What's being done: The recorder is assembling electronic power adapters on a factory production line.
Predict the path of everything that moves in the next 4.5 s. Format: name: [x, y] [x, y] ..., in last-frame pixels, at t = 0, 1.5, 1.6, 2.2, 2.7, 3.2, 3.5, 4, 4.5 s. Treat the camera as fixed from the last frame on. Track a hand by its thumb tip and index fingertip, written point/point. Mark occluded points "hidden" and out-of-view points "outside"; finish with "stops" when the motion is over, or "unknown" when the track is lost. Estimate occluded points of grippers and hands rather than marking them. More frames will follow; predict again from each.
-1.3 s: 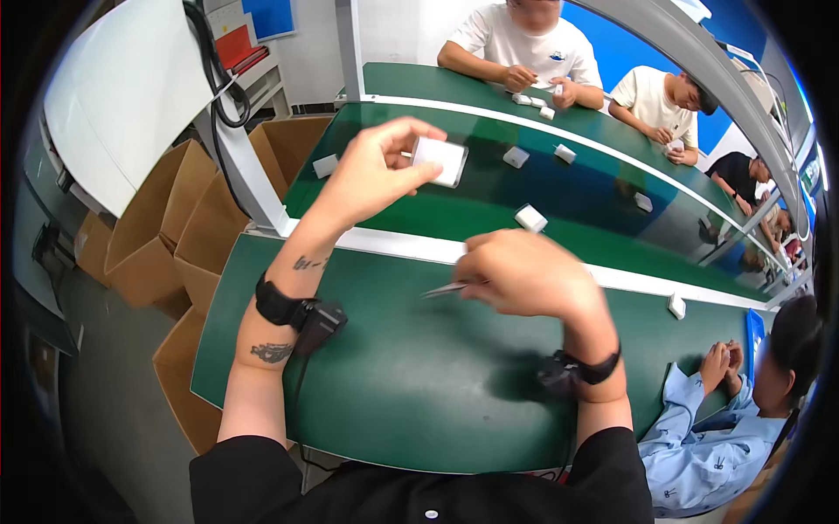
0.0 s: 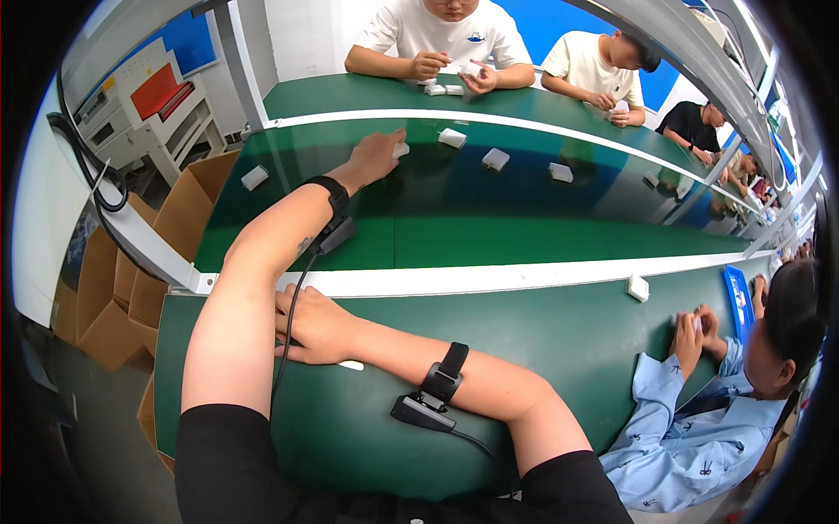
white power adapter: hidden [403, 254] [392, 252] [417, 278] [414, 291] [413, 294] [420, 302] [438, 248] [438, 248]
white power adapter: [400, 151] [405, 255] [361, 230] stops
white power adapter: [561, 172] [561, 172] [561, 172] [561, 172] [561, 172] [561, 172] [561, 172] [561, 172] [472, 160]
left hand: [397, 161]/[400, 142] [391, 244]/[394, 227] [372, 238]/[377, 220] [422, 292]/[427, 247] [405, 298]/[440, 262] [414, 303]/[428, 252] [422, 312]/[426, 256] [447, 187]/[426, 146] [462, 171]/[464, 153]
right hand: [282, 352]/[287, 335] [292, 351]/[284, 322] [293, 352]/[284, 322] [290, 355]/[287, 327] [289, 354]/[288, 327] [290, 355]/[287, 328] [290, 352]/[287, 325] [289, 351]/[294, 338] [282, 343]/[270, 315]

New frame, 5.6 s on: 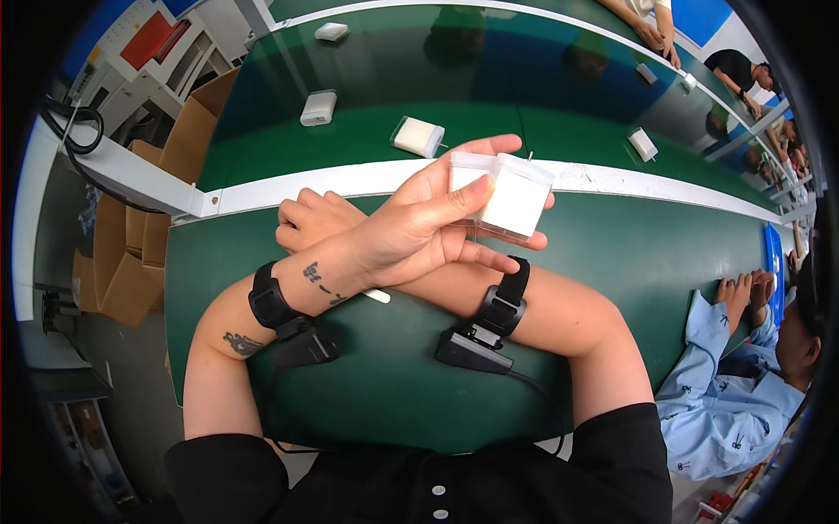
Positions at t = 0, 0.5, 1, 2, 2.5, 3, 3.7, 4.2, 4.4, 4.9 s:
white power adapter: [472, 176] [459, 148] [472, 158] [307, 122] stops
white power adapter: [514, 199] [495, 163] [558, 244] [572, 249] [350, 90] stops
white power adapter: [642, 144] [642, 144] [642, 144] [642, 144] [600, 136] [573, 208] [534, 235] [531, 231] [523, 225] [476, 123]
left hand: [490, 171]/[517, 146] [482, 147]/[484, 125] [447, 132]/[484, 116] [542, 254]/[571, 244] [562, 142]/[588, 125] [533, 234]/[561, 166] [509, 267]/[534, 190] [517, 239]/[521, 202] [514, 245]/[516, 196] [472, 151]/[425, 109]

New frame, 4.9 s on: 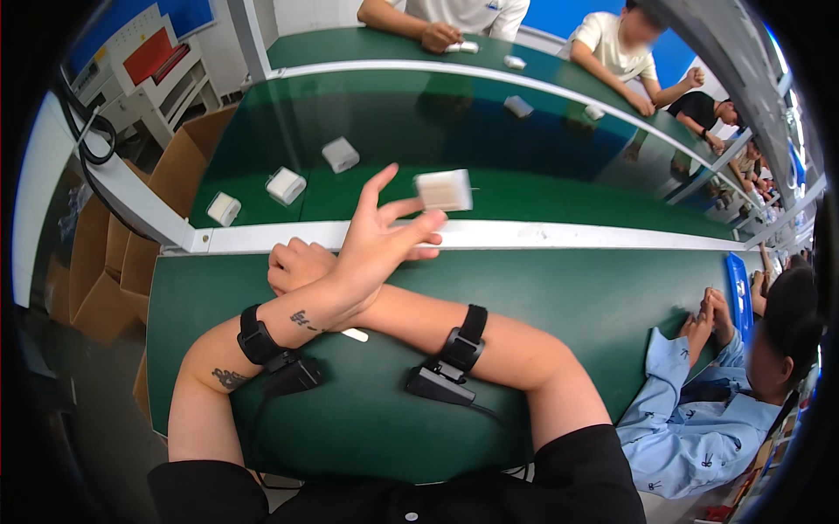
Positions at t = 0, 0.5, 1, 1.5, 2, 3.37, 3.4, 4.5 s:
white power adapter: [443, 190] [414, 146] stops
white power adapter: [518, 106] [518, 106] [518, 106] [518, 106] [518, 106] [518, 106] [518, 106] [396, 40]
metal tweezers: hidden hidden [295, 284] [301, 285] [292, 305] [290, 312] [297, 319] [305, 317]
left hand: [437, 217]/[399, 177] [423, 205]/[431, 193] [273, 271]/[256, 241] [306, 299]/[311, 288] [286, 306]/[294, 292] [281, 298]/[286, 310] [280, 298]/[284, 310] [289, 299]/[296, 305]
right hand: [289, 305]/[285, 287] [294, 284]/[304, 270] [314, 297]/[326, 286] [315, 296]/[324, 296] [299, 314]/[302, 315] [302, 315]/[305, 317] [302, 314]/[305, 314] [378, 65]/[355, 35]

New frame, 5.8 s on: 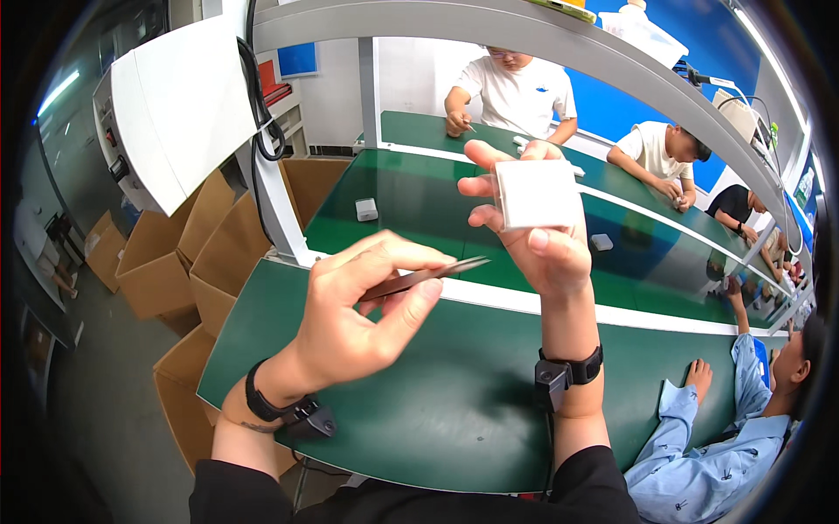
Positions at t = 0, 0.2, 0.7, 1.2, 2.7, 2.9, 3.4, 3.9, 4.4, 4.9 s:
white power adapter: [536, 194] [547, 210] [544, 215] [538, 218] [541, 229] [535, 230] [531, 234] [531, 215] [447, 210] [447, 210]
white power adapter: [600, 242] hidden hidden hidden hidden hidden hidden hidden [519, 218] [487, 193]
metal tweezers: [422, 276] [424, 260] [438, 270] [446, 270] [449, 274] [456, 277] [467, 324] [420, 275] [343, 208] [346, 194]
left hand: [428, 279]/[442, 262] [408, 266]/[421, 248] [419, 273]/[438, 253] [426, 271]/[445, 257] [427, 271]/[443, 256] [428, 274]/[448, 259] [431, 323]/[454, 312] [409, 277]/[427, 260] [331, 230]/[338, 201] [336, 210]/[341, 188]
right hand: [537, 236]/[518, 152] [535, 259]/[527, 161] [527, 273]/[521, 159] [511, 285]/[524, 167] [526, 299]/[510, 177] [530, 301]/[493, 193] [538, 285]/[473, 195] [527, 271]/[480, 167] [469, 227]/[478, 197] [518, 188]/[465, 171]

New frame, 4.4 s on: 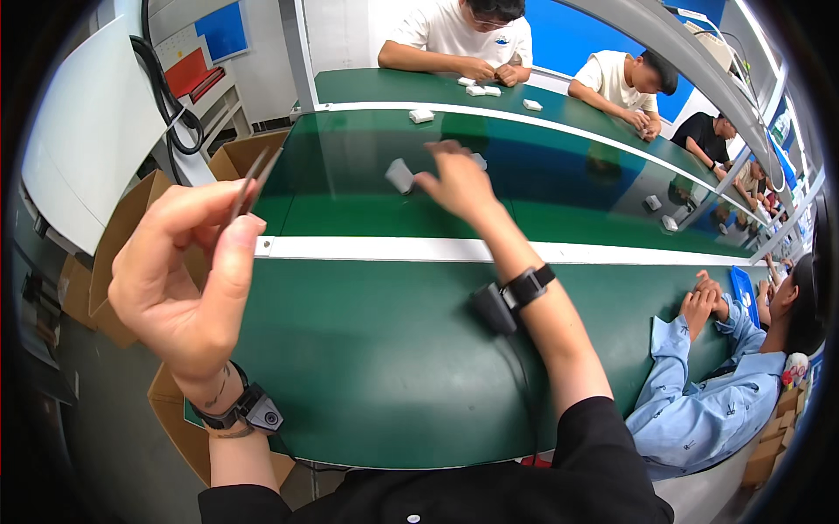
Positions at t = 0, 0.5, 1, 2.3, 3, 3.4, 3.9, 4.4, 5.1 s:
white power adapter: [478, 161] [438, 139] [466, 175] [352, 197] stops
white power adapter: [421, 115] [421, 115] [421, 115] [421, 115] [291, 95] [348, 163] [422, 262] [393, 189] [403, 178]
white power adapter: [652, 202] [652, 202] [652, 202] [652, 202] [652, 202] [652, 202] [652, 202] [652, 202] [532, 161]
metal tweezers: [249, 194] [258, 173] [286, 185] [326, 269] [323, 278] [314, 268] [330, 304] [336, 317] [328, 329]
left hand: [243, 224]/[240, 188] [250, 195]/[250, 167] [282, 195]/[284, 171] [328, 275]/[335, 269] [328, 284]/[332, 276] [318, 272]/[324, 268] [334, 312]/[336, 304] [341, 322]/[345, 312] [335, 328]/[339, 323]
right hand: [424, 177]/[430, 144] [472, 128]/[408, 117] [489, 206]/[418, 127] [378, 126]/[380, 108] [343, 85]/[326, 87] [446, 156]/[357, 101] [487, 255]/[387, 135] [502, 111]/[383, 104] [568, 176]/[590, 166]

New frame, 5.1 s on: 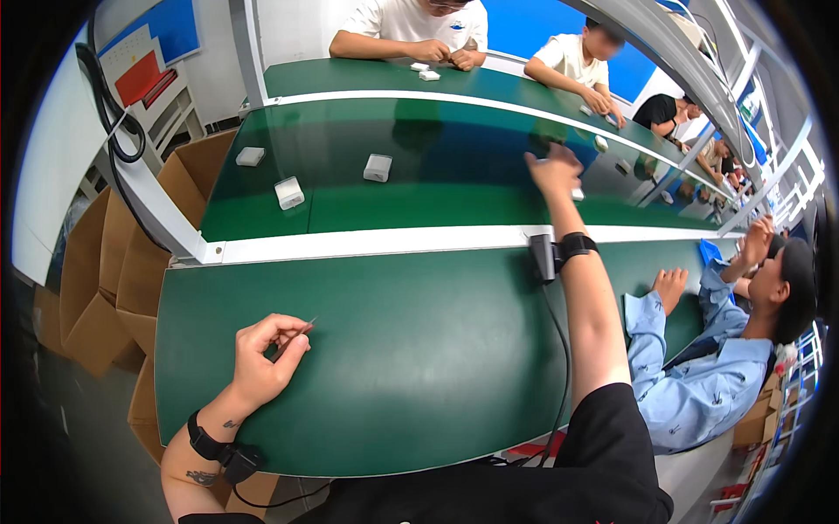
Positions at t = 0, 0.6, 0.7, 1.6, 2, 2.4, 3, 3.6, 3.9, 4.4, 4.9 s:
white power adapter: [513, 152] [447, 135] [400, 148] [426, 259] [427, 248] [424, 201] [343, 230] [374, 181] [369, 186] stops
white power adapter: [577, 194] [577, 194] [577, 194] [483, 132] [463, 129] [423, 136] stops
left hand: [299, 333]/[302, 327] [304, 334]/[306, 325] [308, 336]/[310, 327] [311, 338]/[314, 328] [311, 338]/[314, 328] [315, 342]/[317, 332] [315, 340]/[318, 330] [317, 341]/[320, 332] [305, 344]/[307, 335] [295, 336]/[295, 334] [272, 322]/[270, 314]
right hand: [528, 157]/[551, 146] [448, 163]/[464, 120] [415, 183]/[425, 120] [538, 142]/[397, 131] [519, 135]/[393, 132] [450, 154]/[417, 161] [384, 204]/[366, 165] [423, 150]/[396, 151] [382, 198]/[369, 204] [365, 229]/[356, 231] [360, 234]/[352, 239]

